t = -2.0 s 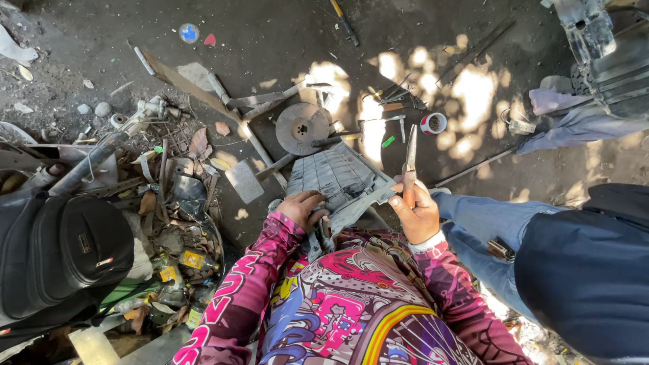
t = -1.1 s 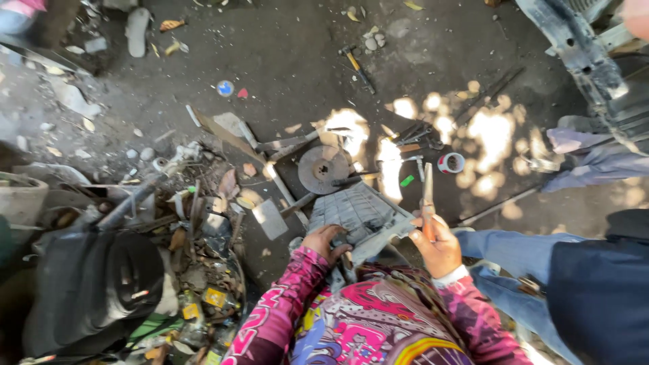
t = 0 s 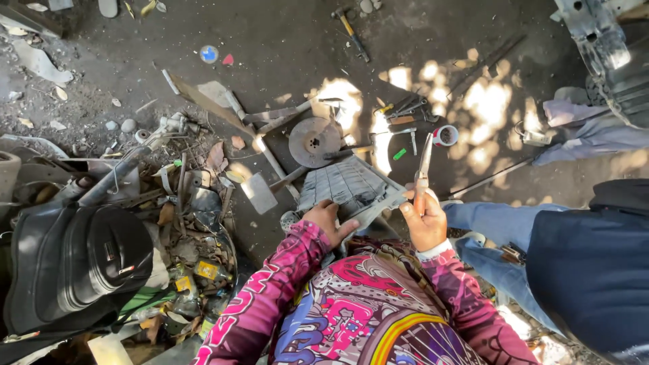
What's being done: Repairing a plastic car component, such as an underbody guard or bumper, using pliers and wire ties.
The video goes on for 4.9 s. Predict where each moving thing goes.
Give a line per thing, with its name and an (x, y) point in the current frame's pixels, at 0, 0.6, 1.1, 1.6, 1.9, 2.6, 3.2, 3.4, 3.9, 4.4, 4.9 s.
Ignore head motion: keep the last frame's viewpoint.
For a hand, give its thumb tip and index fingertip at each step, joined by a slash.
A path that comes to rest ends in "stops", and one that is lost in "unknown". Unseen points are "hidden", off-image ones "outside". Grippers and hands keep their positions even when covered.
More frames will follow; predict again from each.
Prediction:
grey plastic car underbody guard: (347, 193) (359, 196) (349, 194) (350, 194) (351, 185) (359, 183) (355, 179) (355, 175) (352, 175) (343, 147) (294, 139)
orange-handled pliers: (422, 180) (424, 183) (416, 182) (423, 183) (422, 190) (361, 201) (366, 187) (365, 184) (368, 180) (327, 174) (267, 186)
left hand: (356, 225)/(335, 208) (374, 244)/(341, 226) (365, 241)/(331, 227) (362, 237)/(326, 229) (353, 220)/(318, 212) (347, 208)/(314, 199) (344, 200)/(316, 180) (339, 199)/(311, 178) (308, 209)/(303, 195) (269, 258)/(276, 240) (255, 279)/(254, 243)
right hand: (403, 206)/(406, 196) (406, 212)/(411, 200) (399, 210)/(404, 199) (402, 207)/(406, 193) (406, 210)/(402, 209) (367, 191)/(360, 191) (371, 179)/(370, 171) (366, 177)/(363, 171) (353, 179)/(353, 174) (299, 202)/(306, 187) (251, 220)/(263, 212)

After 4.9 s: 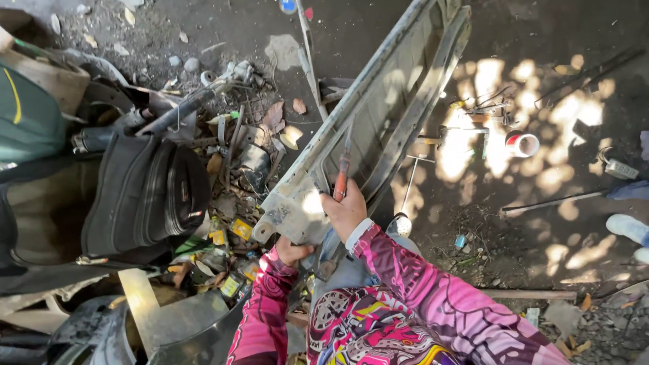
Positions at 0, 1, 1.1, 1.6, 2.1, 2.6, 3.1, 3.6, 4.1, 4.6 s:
grey plastic car underbody guard: (380, 122) (381, 118) (385, 115) (380, 115) (388, 124) (390, 126) (389, 108) (373, 90) (362, 78) (263, 55)
orange-handled pliers: (344, 164) (331, 167) (331, 171) (328, 181) (332, 192) (465, 164) (481, 173) (494, 162) (491, 136) (410, 211)
left hand: (310, 252)/(313, 217) (310, 232)/(301, 213) (311, 230)/(299, 218) (266, 209)/(257, 218) (312, 165)/(298, 157) (308, 164)/(296, 148) (303, 161)/(286, 146) (300, 150)/(282, 139) (299, 104)/(276, 81) (260, 129)/(229, 126)
right hand: (322, 196)/(333, 189) (302, 193)/(313, 180) (302, 194)/(314, 180) (303, 200)/(311, 182) (313, 209)/(322, 191) (437, 165)/(444, 149) (432, 159)/(455, 140) (437, 143)/(463, 118) (431, 127)/(455, 108) (394, 219)/(392, 219)

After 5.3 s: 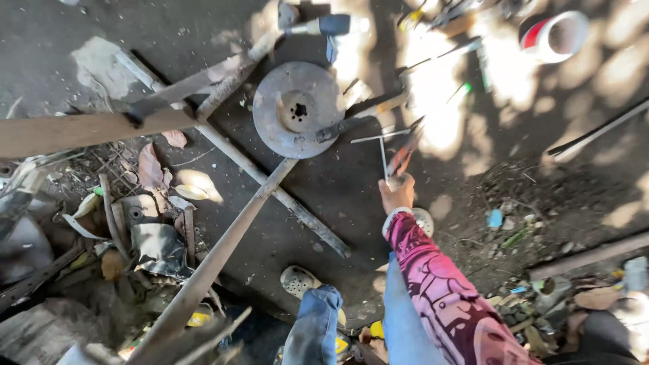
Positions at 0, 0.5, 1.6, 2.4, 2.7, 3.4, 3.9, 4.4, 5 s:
orange-handled pliers: (408, 150) (402, 111) stops
metal T-handle socket wrench: (383, 154) (383, 132) (344, 291) (318, 300) (321, 298) (315, 311) (304, 314) (276, 315) (268, 311)
left hand: (187, 210)/(153, 220) (163, 227)/(127, 246) outside outside outside outside outside outside outside
right hand: (382, 181)/(405, 173) (386, 176)/(391, 170) outside/(399, 339) outside/(364, 344) outside/(362, 343) outside/(352, 361) outside/(345, 354) outside outside

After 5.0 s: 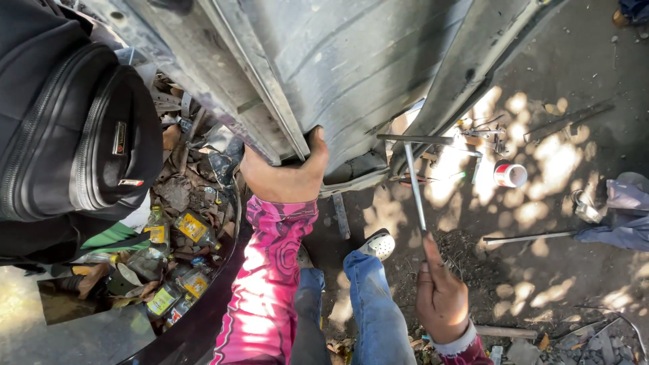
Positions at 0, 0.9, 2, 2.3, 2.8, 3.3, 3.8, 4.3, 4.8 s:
grey plastic car underbody guard: (350, 61) (353, 65) (350, 66) (346, 65) (357, 51) (377, 45) (393, 54) (384, 59) (376, 64)
metal T-handle socket wrench: (414, 174) (408, 179) (514, 225) (516, 179) (488, 132) (443, 140) (405, 146) (408, 143) (409, 152)
left hand: (318, 130)/(278, 112) (321, 134)/(284, 121) (321, 134)/(283, 116) (313, 141)/(283, 127) (301, 125)/(253, 104) (312, 118)/(282, 90) (318, 117)/(291, 88) (315, 117)/(283, 92) (302, 121)/(280, 108)
right hand: (426, 267)/(431, 237) (420, 262)/(424, 231) (451, 279)/(448, 257) (476, 250)/(477, 224) (480, 142)/(474, 142) (396, 131)/(391, 139) (390, 154)/(385, 159) (385, 151)/(385, 140) (387, 164)/(389, 161)

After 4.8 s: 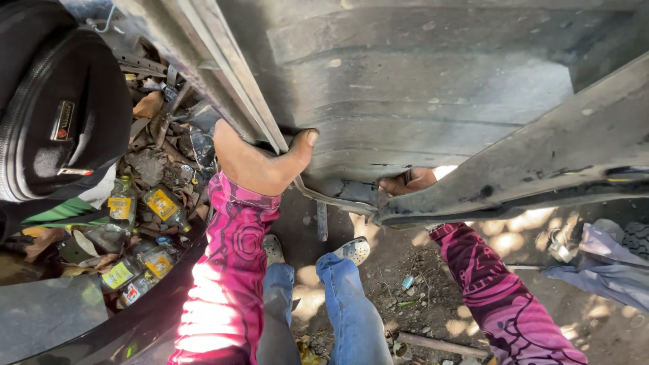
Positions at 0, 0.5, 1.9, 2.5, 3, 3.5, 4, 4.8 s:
grey plastic car underbody guard: (406, 91) (416, 91) (409, 97) (426, 98) (436, 103) (417, 97) (431, 105) (428, 109)
metal T-handle socket wrench: (408, 174) hidden hidden hidden (433, 240) (411, 218) (413, 220) (406, 222)
left hand: (312, 136)/(290, 118) (327, 129)/(251, 69) (337, 121)/(258, 77) (341, 128)/(262, 89) (346, 138)/(273, 99) (335, 127)/(252, 86) (344, 133)/(271, 88) (339, 138)/(264, 85)
right hand: (383, 182)/(385, 179) (385, 181)/(382, 178) (377, 185)/(382, 186) (512, 235)/(504, 225) (462, 315)/(460, 290) (444, 297)/(442, 269) (443, 298)/(441, 267) (433, 300)/(435, 272)

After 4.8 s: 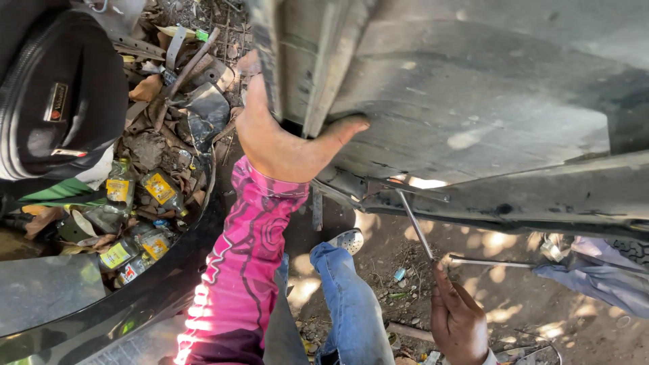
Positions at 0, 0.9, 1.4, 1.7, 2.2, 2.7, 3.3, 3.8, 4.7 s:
grey plastic car underbody guard: (456, 96) (465, 92) (470, 93) (468, 88) (454, 89) (442, 96) (439, 99) (434, 94) (414, 94)
metal T-handle socket wrench: (412, 215) (426, 214) (422, 213) (425, 214) (401, 217) (402, 221) (406, 220) (402, 220) (401, 218)
left hand: (362, 123)/(290, 63) (367, 123)/(288, 75) (365, 122)/(285, 66) (368, 124)/(288, 71) (367, 108)/(296, 61) (367, 96)/(297, 58) (364, 93)/(295, 53) (365, 95)/(300, 53) (344, 82)/(272, 43)
right hand: (435, 291)/(439, 265) (445, 293)/(448, 266) (443, 294)/(445, 267) (443, 292)/(446, 266) (432, 292)/(429, 265) (427, 297)/(427, 269) (433, 298)/(431, 269) (427, 296)/(429, 269) (424, 297)/(426, 267)

